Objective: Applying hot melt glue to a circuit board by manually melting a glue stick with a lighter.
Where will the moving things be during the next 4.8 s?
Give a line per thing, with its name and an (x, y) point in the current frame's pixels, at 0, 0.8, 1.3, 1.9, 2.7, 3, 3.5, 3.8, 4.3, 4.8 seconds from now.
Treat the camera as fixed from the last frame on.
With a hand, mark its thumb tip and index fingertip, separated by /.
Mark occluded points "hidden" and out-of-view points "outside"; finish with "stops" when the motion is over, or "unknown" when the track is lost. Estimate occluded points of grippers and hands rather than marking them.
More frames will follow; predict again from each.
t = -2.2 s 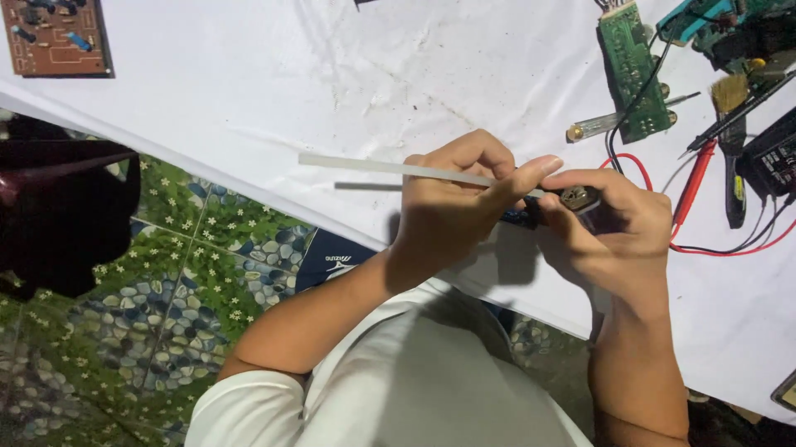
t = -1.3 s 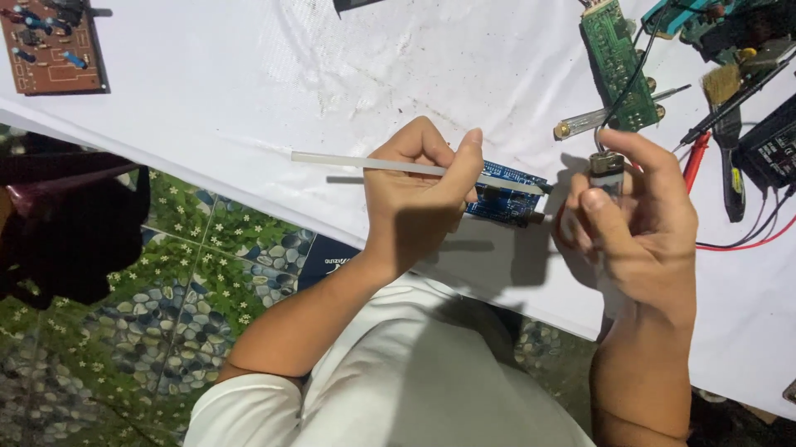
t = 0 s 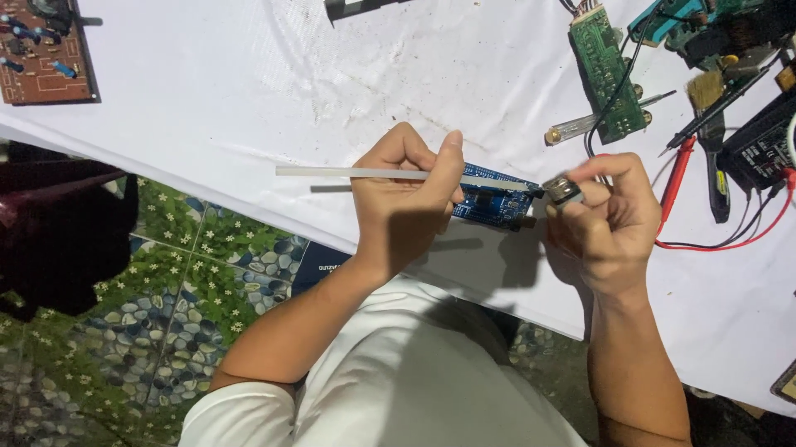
translucent white glue stick: (403, 175) (400, 174) (406, 175) (411, 177) (414, 180) (423, 180) (426, 181) (433, 186) (438, 191) (450, 196)
lighter with metal top: (567, 199) (556, 206) (556, 207) (556, 206) (545, 205) (549, 206) (552, 205) (602, 193) (620, 192) (622, 191)
left hand: (455, 138)/(428, 182) (455, 134)/(422, 183) (463, 139)/(430, 183) (467, 138)/(436, 185) (474, 143)/(460, 181) (484, 145)/(469, 180) (488, 145)/(471, 180) (490, 152)/(475, 187) (492, 156)/(460, 202) (506, 164)/(470, 209)
right hand: (571, 200)/(578, 178) (560, 208)/(567, 200) (554, 205)/(564, 200) (558, 204)/(568, 199) (544, 205)/(552, 190) (550, 207)/(553, 193) (553, 213)/(551, 194) (598, 200)/(600, 167) (625, 200)/(631, 176) (626, 199)/(636, 176)

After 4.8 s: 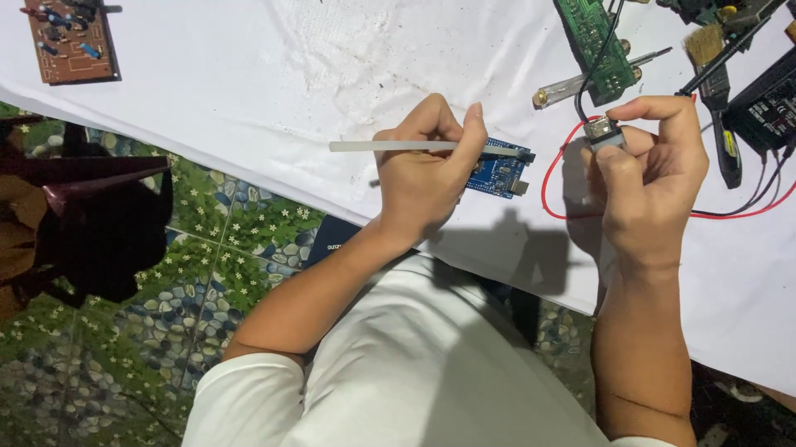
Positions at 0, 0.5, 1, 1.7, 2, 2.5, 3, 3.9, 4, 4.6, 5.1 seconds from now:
translucent white glue stick: (427, 145) (436, 153) (441, 151) (440, 147) (450, 152) (462, 153) (468, 155) (480, 149) (480, 137) (474, 135) (474, 142)
lighter with metal top: (607, 142) (603, 140) (571, 144) (572, 160) stops
blue circuit board: (488, 169) (488, 169) (488, 169) (499, 176) (500, 179) (504, 178) stops
left hand: (478, 110)/(447, 158) (481, 117)/(454, 159) (480, 117)/(450, 157) (491, 119)/(454, 154) (497, 123)/(448, 151) (498, 124)/(462, 154) (520, 138)/(489, 155) (512, 116)/(496, 146) (511, 114)/(484, 138) (503, 115)/(485, 138) (504, 119)/(483, 139)
right hand: (612, 150)/(620, 124) (609, 148)/(616, 125) (564, 152)/(564, 122) (533, 165)/(541, 155) stops

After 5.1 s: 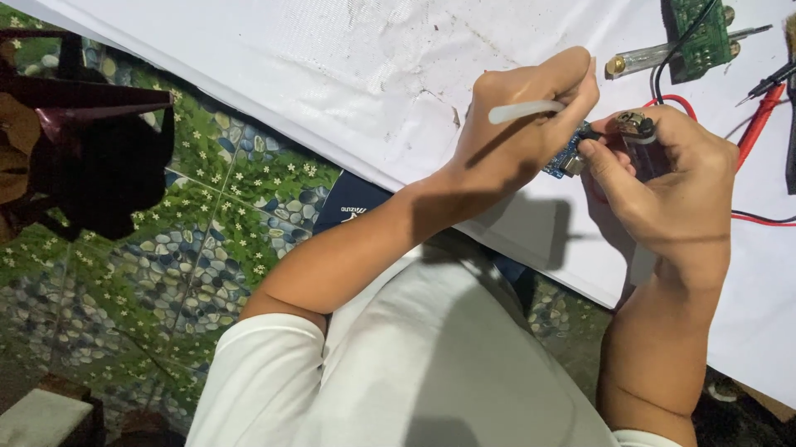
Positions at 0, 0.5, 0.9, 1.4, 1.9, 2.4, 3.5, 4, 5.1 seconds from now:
translucent white glue stick: (541, 107) (524, 112) (513, 112) (453, 123) (414, 100) (404, 94) (405, 99) (399, 96) (402, 92)
lighter with metal top: (639, 139) (633, 140) (617, 147) (617, 144) (624, 142) (614, 139) (631, 119) (631, 121) (621, 132)
blue circuit board: (563, 156) (564, 155) (561, 152) (559, 144) (547, 117) (547, 118) (550, 149) (543, 144) (540, 147)
left hand: (582, 82)/(553, 105) (585, 66)/(549, 107) (574, 58)/(533, 105) (539, 43)/(527, 88) (500, 34)/(462, 98) (486, 29)/(449, 95) (481, 31)/(458, 93) (477, 29)/(449, 93) (482, 27)/(450, 94)
right hand: (591, 140)/(606, 133) (591, 139)/(599, 123) (610, 150)/(587, 126) (603, 142)/(589, 126) (594, 143)/(598, 124) (600, 141)/(600, 122) (607, 125)/(624, 125) (598, 121)/(617, 128) (600, 130)/(611, 127)

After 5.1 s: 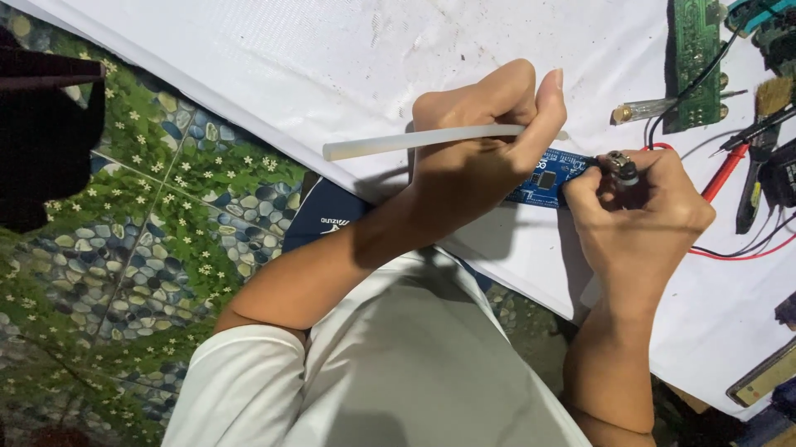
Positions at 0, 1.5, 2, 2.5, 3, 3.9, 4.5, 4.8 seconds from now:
translucent white glue stick: (450, 134) (467, 85) (450, 88) (437, 85) (430, 82) (472, 116) (507, 103) (507, 105)
lighter with metal top: (624, 176) (672, 190) (661, 185) (645, 189) (637, 195) (656, 197) (616, 198) (622, 204)
blue circuit board: (545, 180) (580, 185) (575, 179) (547, 177) (538, 177) (595, 169) (629, 175) (650, 174)
left hand: (552, 82)/(504, 142) (594, 90)/(530, 133) (574, 79)/(524, 124) (558, 70)/(511, 123) (553, 68)/(498, 120) (597, 104)/(532, 151) (623, 95)/(568, 141) (625, 94)/(571, 143)
right hand: (603, 171)/(615, 170) (643, 173)/(650, 163) (632, 170)/(639, 162) (611, 165)/(605, 161) (596, 177)/(600, 167) (654, 193)/(657, 177) (625, 208)/(628, 164) (640, 201)/(629, 197)

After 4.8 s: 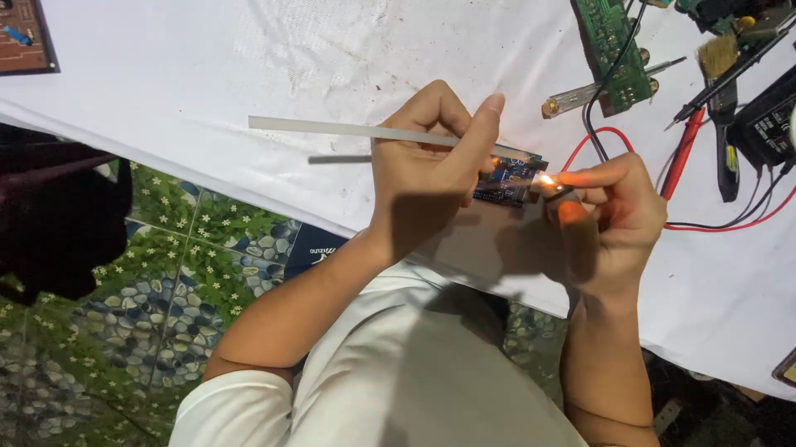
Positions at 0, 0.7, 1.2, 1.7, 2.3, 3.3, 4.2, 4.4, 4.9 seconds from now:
translucent white glue stick: (393, 134) (416, 141) (419, 139) (415, 137) (399, 139) (416, 137) (430, 140) stops
left hand: (494, 105)/(464, 156) (517, 117)/(473, 163) (530, 115)/(480, 161) (488, 93)/(500, 148) (515, 107)/(449, 131) (473, 74)/(463, 165) (489, 77)/(489, 181) (493, 76)/(487, 178) (497, 80)/(487, 171)
right hand: (573, 194)/(573, 189) (574, 189)/(573, 190) (580, 191)/(575, 186) (579, 188)/(572, 182) (582, 186)/(574, 181) (587, 186)/(582, 183) (582, 183)/(581, 180) (586, 183)/(582, 181) (581, 188)/(576, 183)

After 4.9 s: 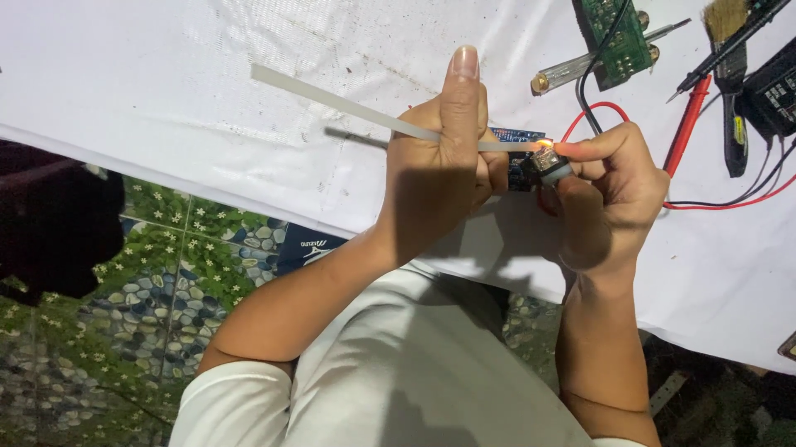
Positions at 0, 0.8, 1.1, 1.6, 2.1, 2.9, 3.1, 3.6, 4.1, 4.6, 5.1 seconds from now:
translucent white glue stick: (404, 128) (406, 125) (406, 125) (404, 126) (401, 128) (447, 144) (454, 144) (467, 142) (470, 133) (480, 132) (486, 131)
lighter with metal top: (556, 173) (555, 172) (556, 171) (553, 172) (554, 170) (617, 162) (613, 156) (615, 155) (616, 155) (611, 156) (610, 156)
left hand: (470, 59)/(465, 162) (475, 56)/(475, 171) (476, 57)/(480, 166) (474, 59)/(481, 167) (467, 62)/(460, 158) (466, 133)/(507, 74) (479, 133)/(512, 81) (487, 99)/(532, 74) (471, 112)/(531, 66) (518, 123)/(550, 59) (508, 99)/(537, 72)
right hand: (574, 172)/(569, 167) (574, 172)/(567, 166) (574, 176)/(565, 165) (574, 178)/(565, 167) (574, 176)/(565, 167) (636, 178)/(638, 155) (628, 170)/(636, 142) (633, 166)/(632, 145) (631, 164)/(632, 141) (629, 165)/(629, 142) (627, 166)/(625, 145)

